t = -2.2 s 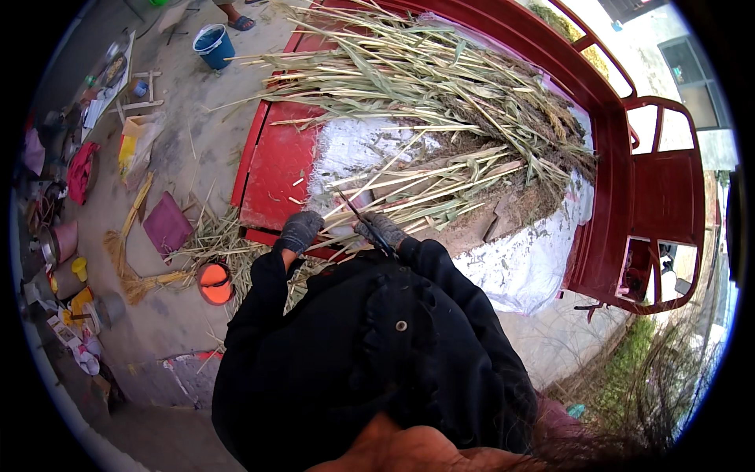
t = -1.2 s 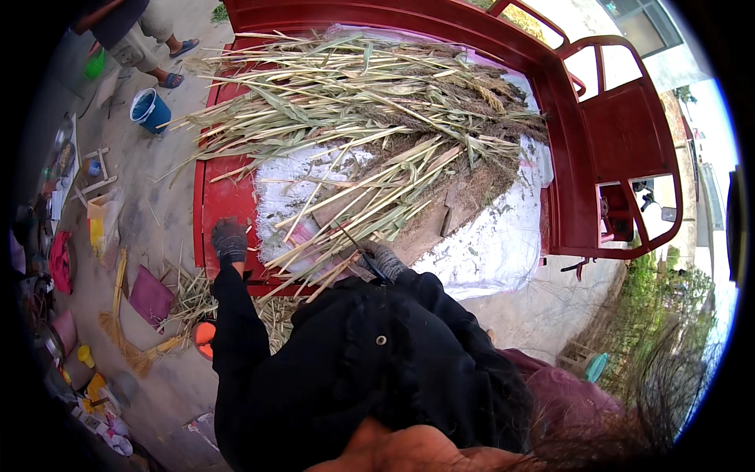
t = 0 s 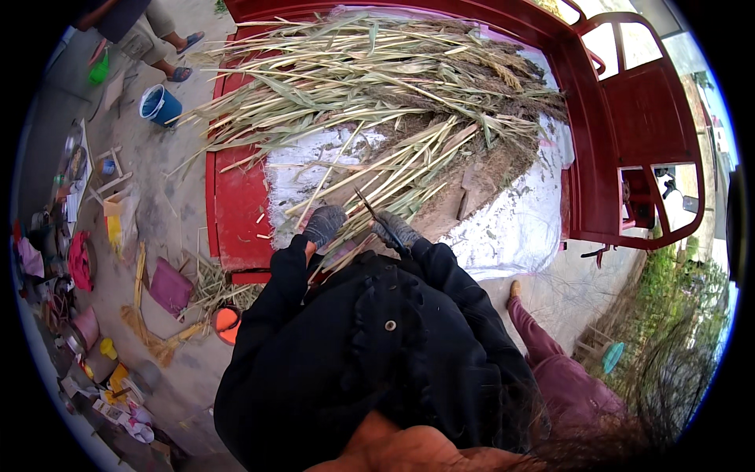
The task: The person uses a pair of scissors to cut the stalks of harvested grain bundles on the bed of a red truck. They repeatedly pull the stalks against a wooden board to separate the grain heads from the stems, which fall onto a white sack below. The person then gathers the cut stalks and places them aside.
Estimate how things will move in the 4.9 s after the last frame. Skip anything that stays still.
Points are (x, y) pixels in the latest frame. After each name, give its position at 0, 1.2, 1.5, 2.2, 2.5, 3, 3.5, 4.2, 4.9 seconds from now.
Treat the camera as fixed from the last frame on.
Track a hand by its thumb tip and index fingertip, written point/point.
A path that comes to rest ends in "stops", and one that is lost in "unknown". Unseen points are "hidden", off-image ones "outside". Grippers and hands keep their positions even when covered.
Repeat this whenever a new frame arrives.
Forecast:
dark long-bladed scissors: (381, 223) (411, 232) (401, 235) (400, 238) (399, 241) (382, 237) (360, 239) (370, 245) (372, 243)
bunch of leafy sorghum stalks: (360, 116) (416, 89) (398, 99) (365, 160) (353, 170) (353, 170) hidden hidden hidden
left hand: (340, 222)/(344, 216) (344, 87)/(344, 84) (350, 107)/(350, 99) (282, 191)/(276, 184) (275, 197)/(271, 195) (319, 197)/(315, 190) (336, 236)/(330, 234) (254, 199)/(241, 185) (300, 239)/(294, 228)
right hand: (370, 225)/(374, 225) (405, 232)/(408, 228) (395, 238)/(402, 232) (396, 250)/(400, 245) (394, 252)/(398, 247) (375, 246)/(378, 238) (351, 244)/(358, 238) (368, 253)/(370, 241) (364, 249)/(367, 235)

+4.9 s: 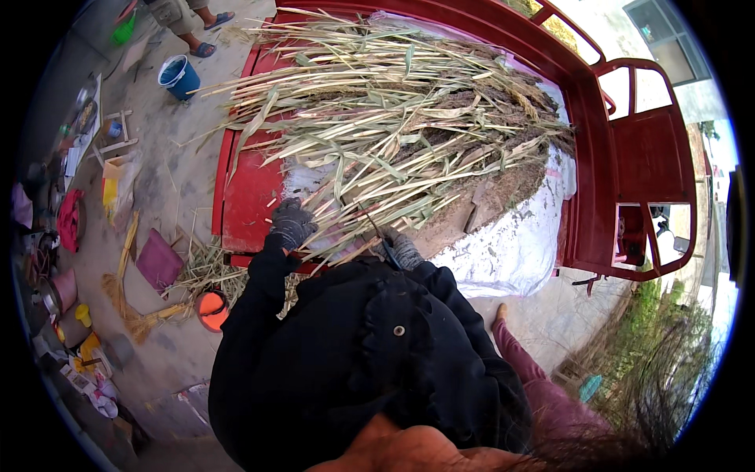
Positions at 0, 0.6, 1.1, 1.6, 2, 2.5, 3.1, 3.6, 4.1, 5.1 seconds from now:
dark long-bladed scissors: (383, 242) (388, 242) (375, 241) (348, 234) (366, 251) (396, 235) (424, 235) (421, 240) (400, 231) (409, 228)
left hand: (313, 227)/(308, 216) (285, 207)/(278, 191) (263, 238)/(261, 228) (295, 245)/(293, 243) (241, 256)/(236, 252) (332, 182)/(319, 165) (334, 221)/(333, 211) (357, 208)/(355, 192) (311, 211)/(308, 198) (350, 195)/(342, 187)
right hand: (376, 246)/(380, 233) (383, 249)/(389, 240) (370, 251)/(371, 236) (339, 243)/(343, 232) (363, 255)/(365, 247) (389, 243)/(394, 234) (415, 244)/(418, 239) (413, 251)/(419, 243) (393, 242)/(399, 229) (400, 238)/(408, 224)

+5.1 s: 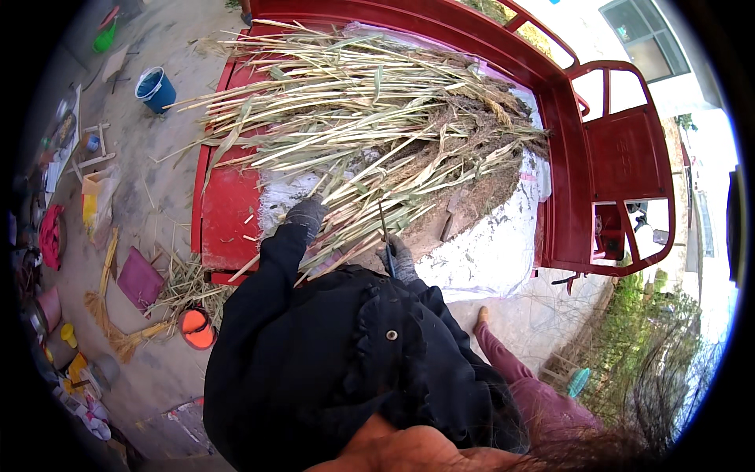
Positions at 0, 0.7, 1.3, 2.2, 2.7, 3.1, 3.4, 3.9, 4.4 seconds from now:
dark long-bladed scissors: (386, 240) (391, 245) (385, 243) (362, 253) (368, 247) (383, 241) (372, 228) (358, 244) (365, 244)
left hand: (326, 210)/(318, 201) (341, 168)/(340, 154) (334, 203)/(333, 196) (329, 246)/(329, 244) (311, 164)/(306, 164) (321, 159)/(317, 159) (328, 184)/(323, 181) (320, 238)/(317, 235) (297, 172)/(292, 161)
right hand: (377, 250)/(384, 236) (383, 252)/(388, 244) (378, 252)/(382, 238) (360, 262)/(362, 253) (366, 259)/(369, 248) (375, 253)/(381, 239) (363, 239)/(371, 223) (352, 255)/(358, 245) (363, 255)/(367, 245)

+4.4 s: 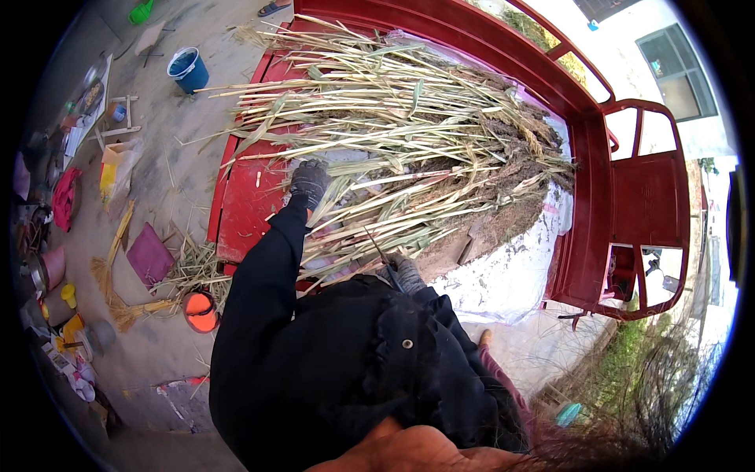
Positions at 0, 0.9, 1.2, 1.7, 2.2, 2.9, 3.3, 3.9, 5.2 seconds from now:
dark long-bladed scissors: (383, 258) (404, 245) (410, 249) (407, 246) (383, 240) (375, 261) (382, 252) (375, 241) (388, 257)
left hand: (324, 178)/(321, 166) (354, 239)/(352, 231) (369, 218)/(367, 210) (340, 146)/(336, 138) (346, 208)/(341, 205) (272, 220)/(270, 218) (217, 178)/(204, 172) (325, 202)/(321, 199) (308, 196)/(306, 188)
right hand: (380, 269)/(385, 260) (394, 252)/(399, 243) (399, 260)/(404, 254) (401, 256)/(406, 249) (375, 248)/(379, 242) (372, 270)/(374, 263) (378, 263)/(381, 257) (366, 251)/(369, 242) (379, 269)/(384, 257)

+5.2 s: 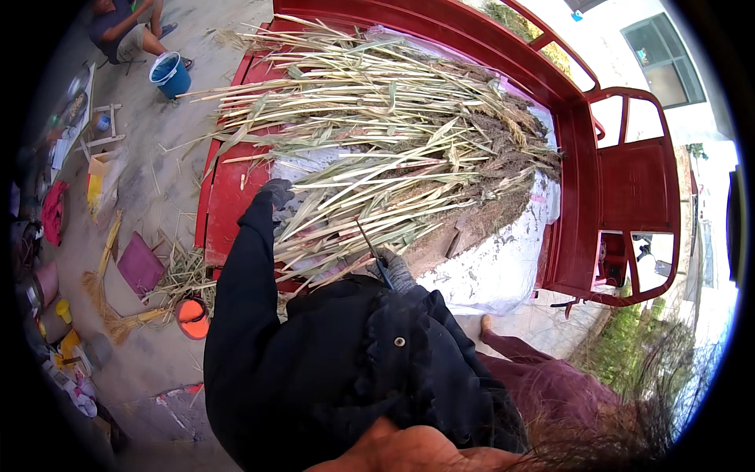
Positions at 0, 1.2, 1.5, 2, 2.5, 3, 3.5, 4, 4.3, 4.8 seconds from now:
dark long-bladed scissors: (375, 254) (343, 257) (337, 256) (375, 251) (405, 254) (402, 253) (404, 257) (403, 259) (397, 257) (404, 258)
left hand: (293, 196)/(291, 188) (313, 249)/(321, 243) (305, 250)/(310, 245) (209, 191)/(189, 192) (373, 200)/(362, 170) (353, 188)/(341, 176) (343, 197)/(340, 195) (328, 221)/(326, 217) (305, 222)/(298, 213) (259, 193)/(259, 192)
right hand: (367, 266)/(371, 254) (333, 264)/(337, 252) (334, 270)/(338, 261) (366, 263)/(371, 257) (393, 260)/(398, 255) (392, 262)/(396, 257) (392, 264)/(397, 258) (391, 268)/(396, 260) stops

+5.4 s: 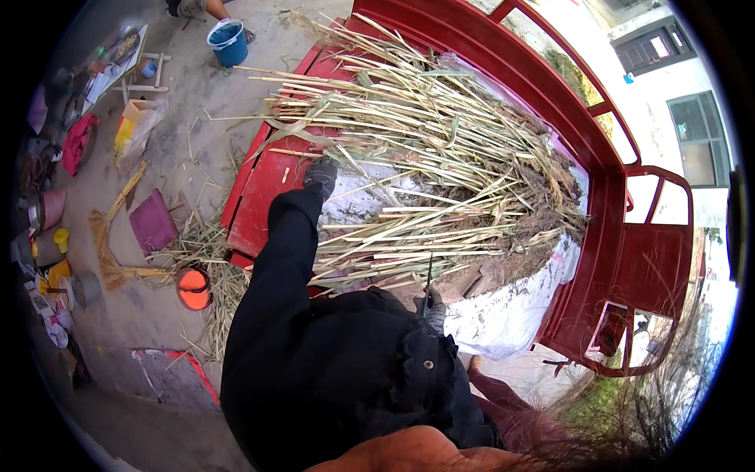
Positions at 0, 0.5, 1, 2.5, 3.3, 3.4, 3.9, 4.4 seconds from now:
dark long-bladed scissors: (427, 287) (422, 283) (332, 269) (434, 302) (412, 263) (403, 256) (401, 240) (424, 288)
long pale sorghum stalk: (395, 189) (372, 184) (361, 199) hidden hidden hidden hidden hidden
small bunch of pale sorghum stalks: hidden hidden hidden (448, 182) (427, 202) (420, 208) (419, 219) (420, 221)
left hand: (331, 170)/(332, 163) (279, 184)/(276, 179) (275, 217)/(273, 220) (389, 168)/(389, 166) (377, 201)/(370, 192) (370, 211)/(361, 201) (359, 226)/(353, 219) (216, 173)/(188, 171)
right hand: (415, 298)/(426, 291) (411, 295)/(422, 285) (325, 284)/(330, 264) (423, 307)/(428, 303) (401, 274)/(408, 261) (393, 264)/(397, 256) (390, 245)/(396, 247) (416, 293)/(416, 291)

